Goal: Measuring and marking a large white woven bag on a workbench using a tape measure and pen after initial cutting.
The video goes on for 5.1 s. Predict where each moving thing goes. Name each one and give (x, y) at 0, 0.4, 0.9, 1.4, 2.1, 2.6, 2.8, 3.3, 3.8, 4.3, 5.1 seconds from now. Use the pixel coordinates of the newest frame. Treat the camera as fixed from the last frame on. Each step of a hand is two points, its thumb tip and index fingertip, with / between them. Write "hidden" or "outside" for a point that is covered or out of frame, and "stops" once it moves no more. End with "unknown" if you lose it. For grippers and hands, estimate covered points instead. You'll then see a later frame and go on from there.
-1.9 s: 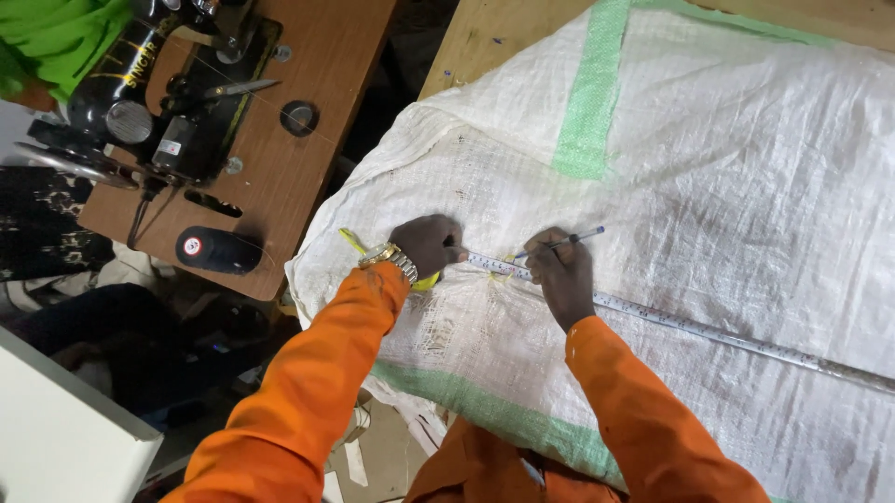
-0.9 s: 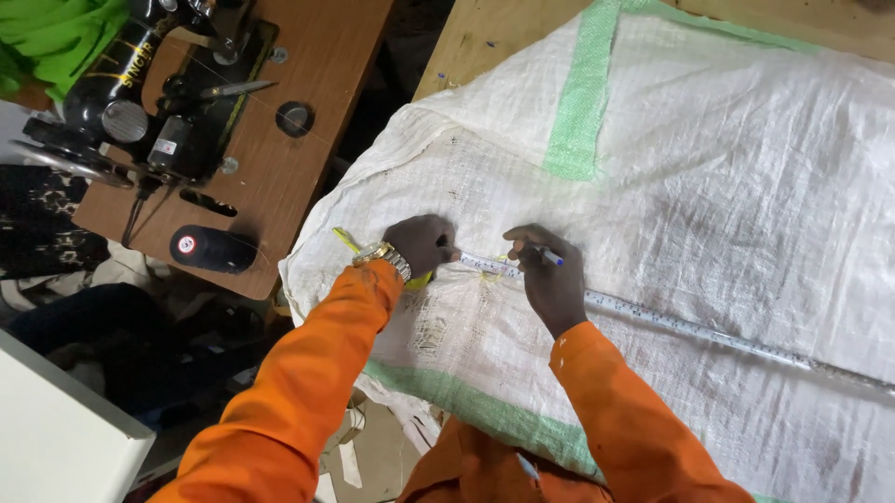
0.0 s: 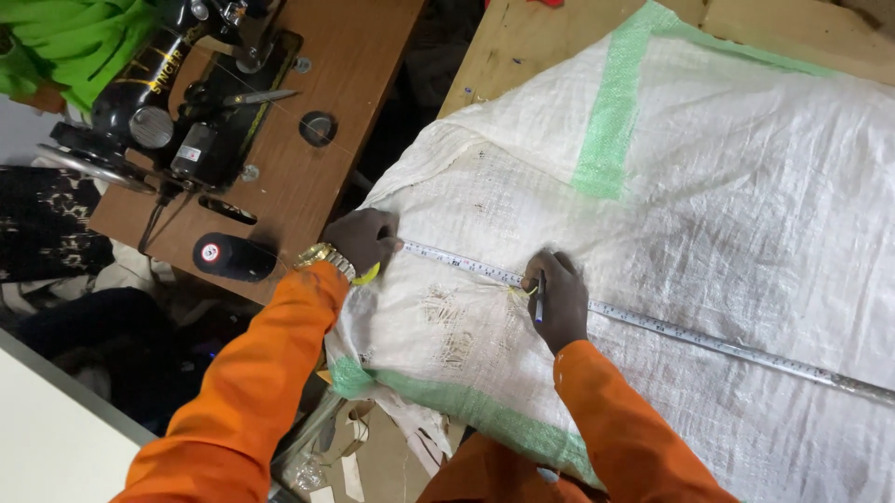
yellow tape measure with steel blade: (482, 270) (478, 268) (477, 268) (480, 268) (526, 286) (520, 282) (520, 282) (518, 284) (520, 282) (522, 284) (529, 284)
blue ballpoint pen: (540, 298) (539, 297) (540, 301) (543, 295) (440, 214) (429, 217) (430, 218) (433, 216) stops
right hand: (528, 278)/(533, 279) (525, 276)/(530, 278) (523, 275)/(531, 279) (520, 272)/(525, 270) (414, 220)/(406, 221) (408, 224)/(400, 228) (408, 222)/(401, 227) (409, 221)/(404, 223) stops

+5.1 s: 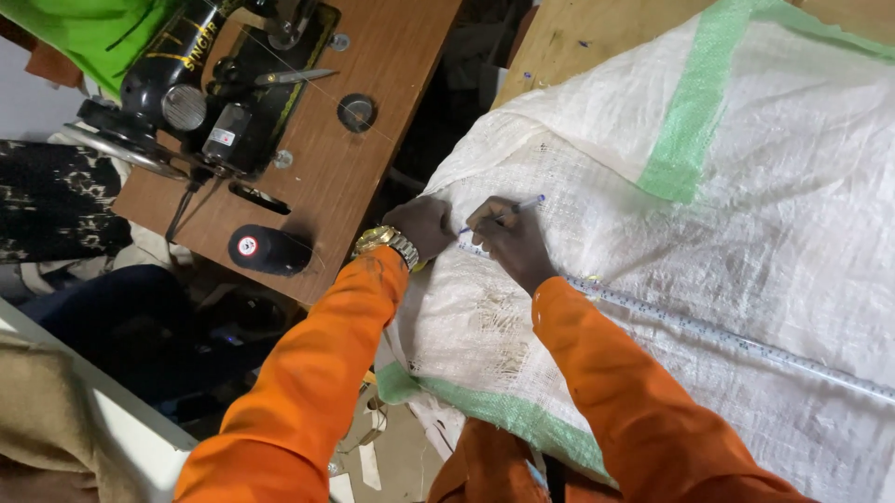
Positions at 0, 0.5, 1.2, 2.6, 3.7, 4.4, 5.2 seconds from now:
yellow tape measure with steel blade: (594, 291) (601, 294) (617, 294) outside outside outside outside
blue ballpoint pen: (503, 214) (506, 213) (594, 381) outside outside outside outside
left hand: (448, 232)/(444, 232) (448, 233)/(443, 234) (452, 238)/(439, 231) outside/(872, 425) (848, 160)/(836, 153) (816, 128)/(810, 126) (830, 121)/(827, 117)
right hand: (475, 225)/(469, 226) (483, 222)/(473, 219) (572, 350)/(550, 328) outside outside outside outside

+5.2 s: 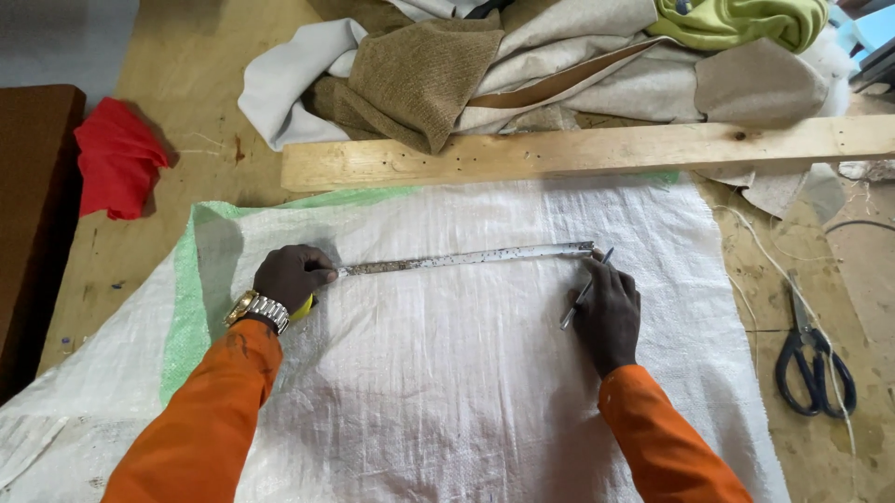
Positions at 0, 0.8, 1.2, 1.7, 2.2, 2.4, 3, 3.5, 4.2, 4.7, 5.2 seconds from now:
yellow tape measure with steel blade: (447, 260) (447, 258) (449, 262) (455, 260) (466, 258) (467, 258) (467, 258) (466, 260) (450, 261) stops
blue ballpoint pen: (585, 291) (587, 287) (584, 289) (576, 295) (580, 290) (581, 291) (582, 290) (629, 238) (517, 225) (494, 220) (493, 225)
left hand: (332, 276)/(333, 271) (335, 276)/(336, 268) (337, 279)/(337, 272) (351, 275)/(345, 269) (393, 267)/(392, 264) (394, 267)/(392, 265) stops
right hand: (573, 298)/(583, 264) (575, 299)/(583, 260) (575, 299)/(581, 264) (572, 300)/(575, 276) (574, 299)/(578, 270) (573, 298)/(577, 270) (571, 300)/(579, 266) (597, 223)/(581, 221) (482, 237)/(474, 240) (471, 240)/(465, 243) (471, 245)/(464, 247)

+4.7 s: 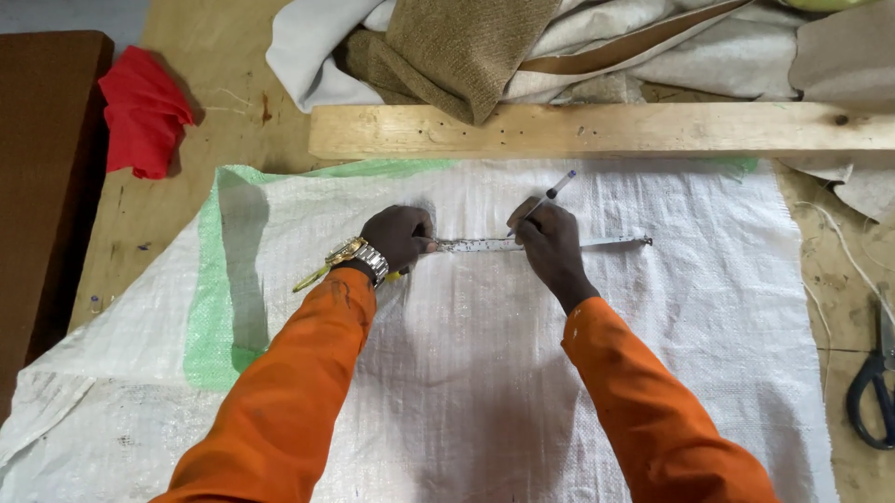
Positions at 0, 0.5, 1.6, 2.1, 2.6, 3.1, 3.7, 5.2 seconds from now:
blue ballpoint pen: (543, 201) (541, 207) (543, 206) (548, 206) (506, 285) (495, 289) (497, 294) (496, 296)
white woven bag with green trim: (454, 344) (454, 344) (454, 344) (454, 344) (454, 344) (454, 344) (454, 344) (411, 364)
left hand: (433, 249)/(427, 243) (435, 246)/(428, 242) (436, 246)/(428, 242) (435, 245)/(428, 242) (435, 245)/(429, 242) (441, 249)/(432, 232) (404, 324)/(359, 273) (216, 302)/(192, 274)
right hand: (515, 221)/(508, 225) (515, 227)/(507, 229) (516, 225)/(506, 228) (520, 223)/(510, 225) (507, 267)/(496, 248) (488, 286)/(495, 270) (493, 286)/(499, 275) (489, 291)/(491, 276)

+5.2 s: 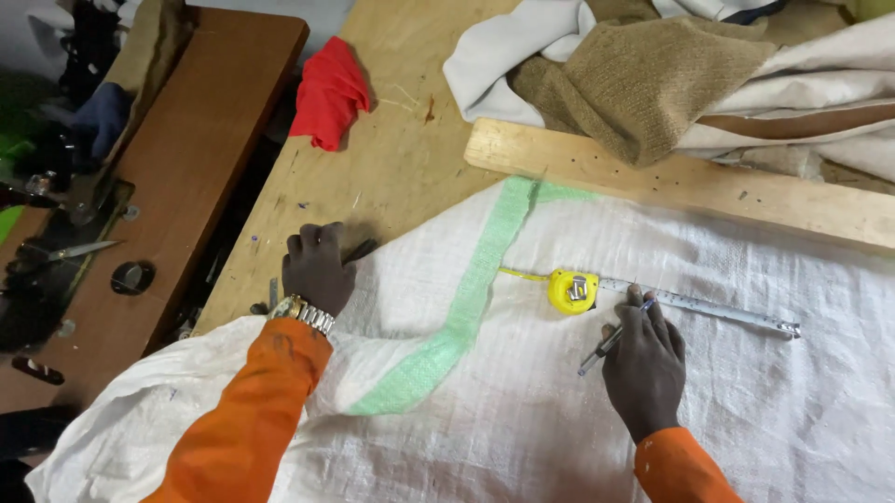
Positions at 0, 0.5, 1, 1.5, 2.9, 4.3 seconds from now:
white woven bag with green trim: (510, 377) (504, 366) (504, 366) (504, 366) (464, 361) (528, 334)
dark metal hammer: (358, 251) (336, 228) (398, 166) (426, 115) (442, 116) (442, 116)
screwdriver with worn handle: (259, 309) (300, 267) (311, 170) (361, 120) stops
left hand: (350, 269)/(338, 240) (392, 210)/(400, 192) (436, 214)/(446, 210) (475, 161)/(466, 131) (331, 253)/(306, 213) (610, 317)/(606, 263)

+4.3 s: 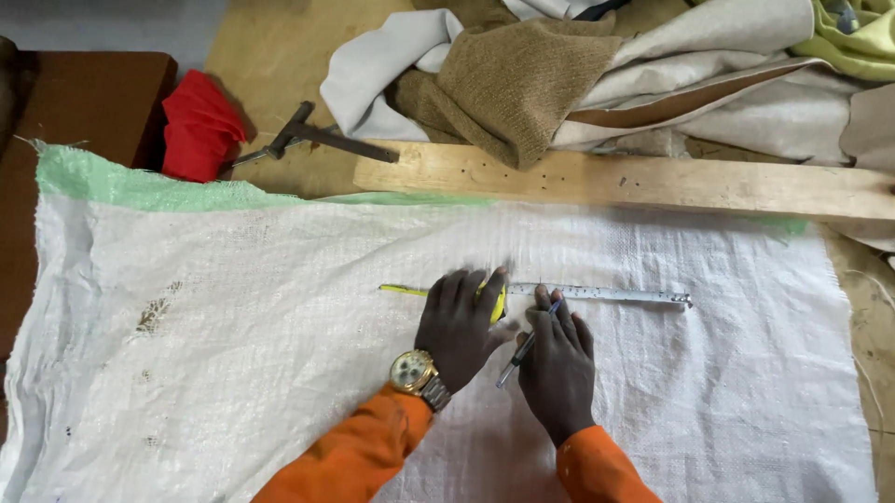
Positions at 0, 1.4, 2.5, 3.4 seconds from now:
yellow tape measure with steel blade: (517, 289) (450, 280) (468, 286) (476, 284)
left hand: (515, 323)/(499, 272) (292, 269)/(269, 287) (324, 278)/(306, 280) (338, 274)/(327, 278)

